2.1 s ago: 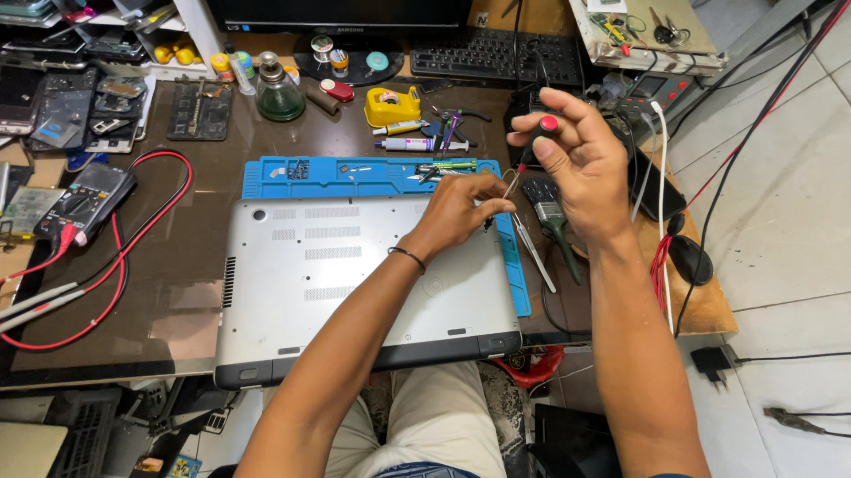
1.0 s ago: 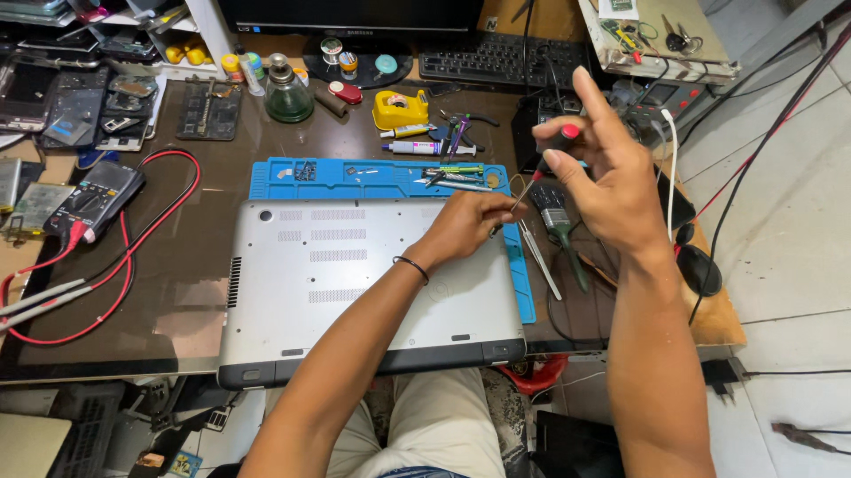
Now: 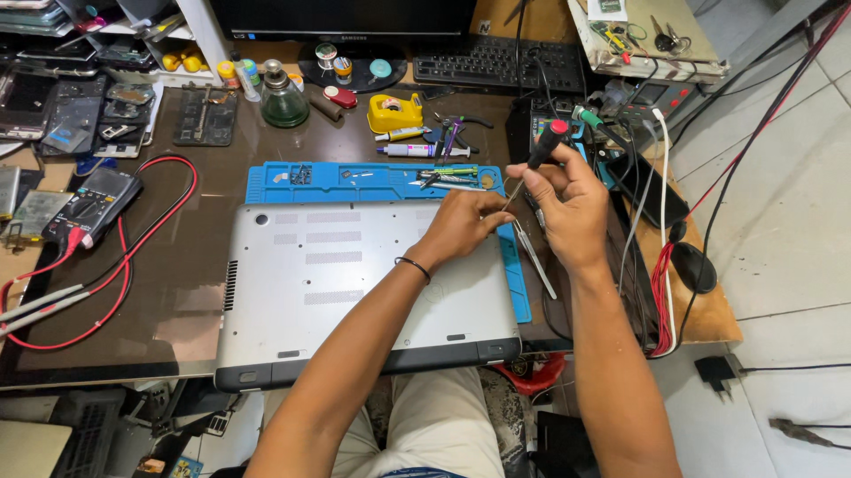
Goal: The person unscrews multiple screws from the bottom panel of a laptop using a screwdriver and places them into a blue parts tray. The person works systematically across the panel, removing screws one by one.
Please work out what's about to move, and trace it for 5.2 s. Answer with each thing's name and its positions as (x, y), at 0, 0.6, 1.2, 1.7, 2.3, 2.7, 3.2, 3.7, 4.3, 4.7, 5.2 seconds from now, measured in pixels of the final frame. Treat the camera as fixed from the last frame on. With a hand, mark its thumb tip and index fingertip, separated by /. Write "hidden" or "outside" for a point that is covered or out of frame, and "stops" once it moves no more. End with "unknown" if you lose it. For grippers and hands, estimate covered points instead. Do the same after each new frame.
red and black screwdriver: (529, 170) (553, 166) (571, 154) (529, 130) (525, 137) (523, 142) (515, 128) (522, 133) (520, 132) (520, 135) (500, 125)
left hand: (512, 217)/(513, 211) (483, 254)/(489, 206) (473, 209)/(478, 201) (492, 183)/(505, 164) (502, 179)/(511, 169) (500, 183)/(506, 178) (500, 179)/(495, 177) (504, 181)/(512, 172) (510, 187)/(504, 170) (507, 185)/(497, 174) (501, 185)/(486, 174)
right hand: (522, 170)/(528, 144) (541, 175)/(542, 153) (552, 164)/(560, 145) (524, 136)/(529, 124) (515, 146)/(522, 121) (529, 120)/(543, 103) (530, 109)/(535, 57) (522, 118)/(547, 75) (517, 129)/(526, 118) (500, 137)/(512, 136) (498, 141)/(503, 141)

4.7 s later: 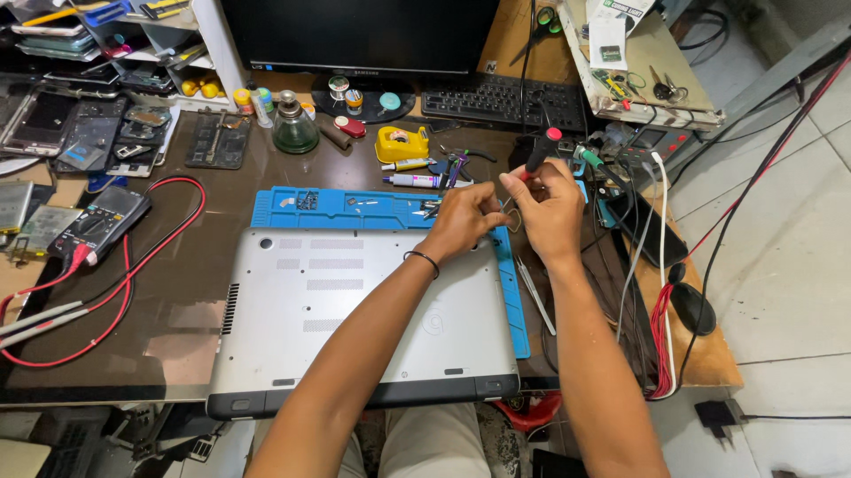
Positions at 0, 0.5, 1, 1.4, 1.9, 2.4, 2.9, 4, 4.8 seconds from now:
red and black screwdriver: (524, 175) (505, 164) (533, 176) (538, 181) (554, 168) (561, 167) (475, 169) (490, 169) (472, 168)
left hand: (509, 221)/(500, 210) (504, 220)/(489, 209) (506, 218)/(509, 214) (509, 230)/(506, 210) (466, 248)/(468, 219) (432, 239)/(434, 238) (390, 236)/(400, 221) (368, 254)/(372, 235) (458, 215)/(463, 209)
right hand: (505, 176)/(516, 175) (503, 179)/(508, 180) (517, 180)/(521, 160) (508, 189)/(525, 185) (538, 180)/(540, 162) (534, 179)/(541, 164) (447, 184)/(453, 172) (476, 179)/(478, 174) (461, 180)/(457, 171)

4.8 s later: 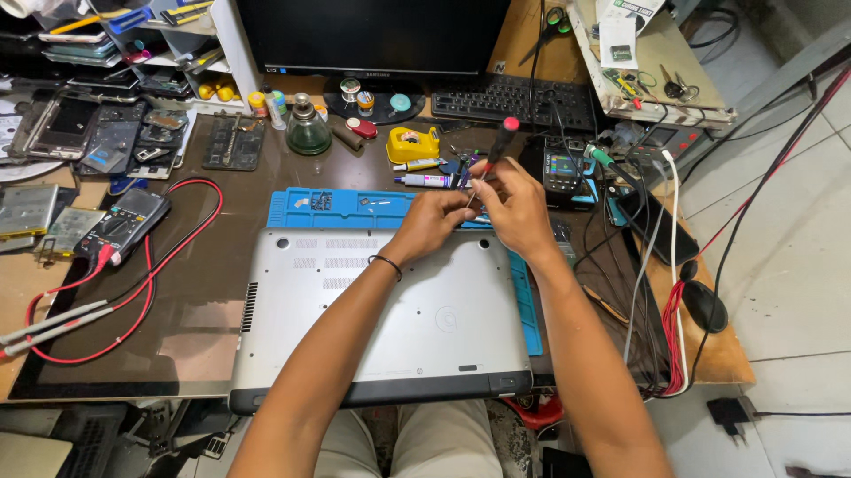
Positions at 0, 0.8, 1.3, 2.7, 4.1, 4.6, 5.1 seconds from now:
left hand: (472, 214)/(477, 208) (475, 208)/(488, 191) (479, 204)/(479, 197) stops
right hand: (476, 180)/(472, 171) (497, 136)/(488, 121) (476, 162)/(494, 157) (473, 138)/(487, 122) (473, 169)/(485, 135) (472, 170)/(487, 156) (471, 177)/(478, 161)

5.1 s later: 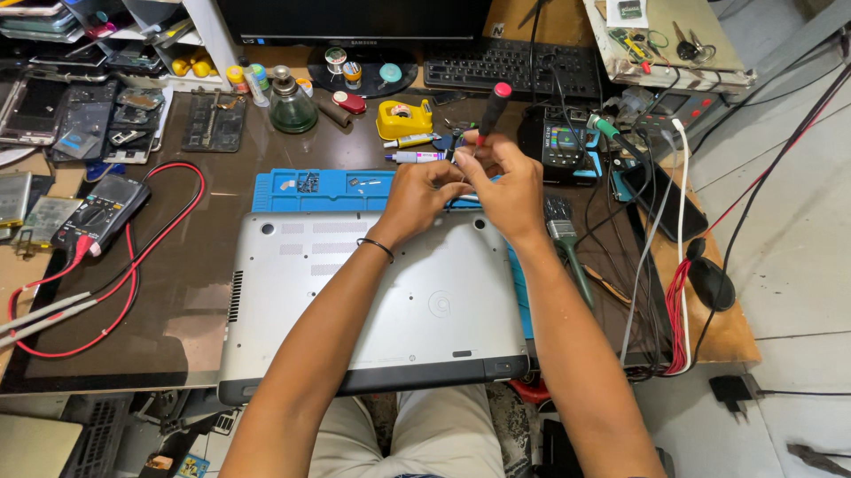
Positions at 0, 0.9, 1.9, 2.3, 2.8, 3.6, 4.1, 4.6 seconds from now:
red and black screwdriver: (480, 141) (531, 142) (480, 125) (467, 174) (469, 206) (466, 210) (463, 220) (476, 221)
left hand: (466, 186)/(467, 180) (439, 212)/(440, 208) (390, 198)/(390, 160) (376, 227)/(383, 208) (384, 252)/(385, 234) (371, 251)/(377, 240) (368, 251)/(369, 239) (373, 258)/(380, 253)
right hand: (459, 155)/(467, 138) (497, 148)/(503, 137) (443, 123)/(451, 131) (440, 171)/(443, 178) (444, 203)/(450, 208) (444, 208)/(449, 211) (436, 222)/(445, 221) (454, 223)/(459, 222)

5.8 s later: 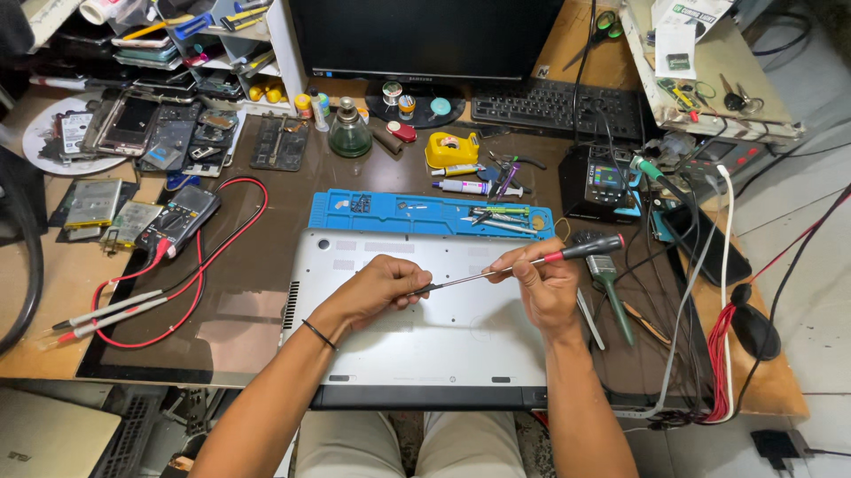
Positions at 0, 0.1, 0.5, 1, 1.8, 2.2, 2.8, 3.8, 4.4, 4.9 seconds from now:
red and black screwdriver: (543, 259) (546, 263) (554, 288) (584, 328) (578, 333) (596, 335) (598, 337) (519, 208) (459, 164) (478, 169)
left hand: (430, 276)/(427, 294) (431, 275)/(428, 293) (432, 267)/(431, 289) (421, 201)/(411, 207) (440, 203)/(428, 210) (449, 212)/(461, 216) (489, 218)/(488, 223) (417, 250)/(423, 238) (455, 208)/(464, 201) (462, 211)/(468, 212)
right hand: (520, 261)/(524, 261) (521, 264)/(525, 263) (523, 285)/(531, 286) (562, 313)/(568, 316) (557, 321)/(564, 320) (579, 320)/(587, 321) (581, 319)/(588, 320) (498, 209)/(503, 213) (448, 177)/(459, 172) (492, 106)/(499, 112)

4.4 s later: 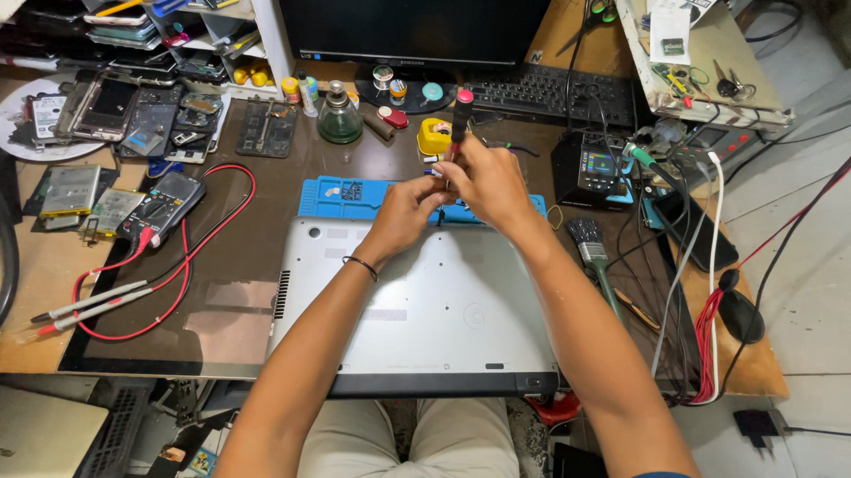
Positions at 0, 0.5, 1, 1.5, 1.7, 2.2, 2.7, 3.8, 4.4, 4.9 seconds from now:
red and black screwdriver: (452, 150) (473, 155) (465, 146) (459, 154) (463, 156) (471, 157) (463, 149) (481, 153) (514, 146) (566, 159)
left hand: (448, 195)/(457, 188) (455, 199)/(462, 200) (455, 199)/(451, 200) (453, 200)/(460, 200) (461, 203)/(450, 198) (453, 201)/(455, 193) (454, 198)/(455, 190) (431, 240)/(432, 213) (434, 223)/(436, 216) (421, 201)/(419, 200)
right hand: (441, 164)/(452, 159) (488, 89)/(495, 95) (467, 123)/(476, 91) (475, 133)/(474, 102) (448, 161)/(458, 149) (455, 163)/(460, 151) (453, 170)/(457, 150) (464, 177)/(467, 161) (484, 167)/(487, 155) (529, 175)/(534, 166)

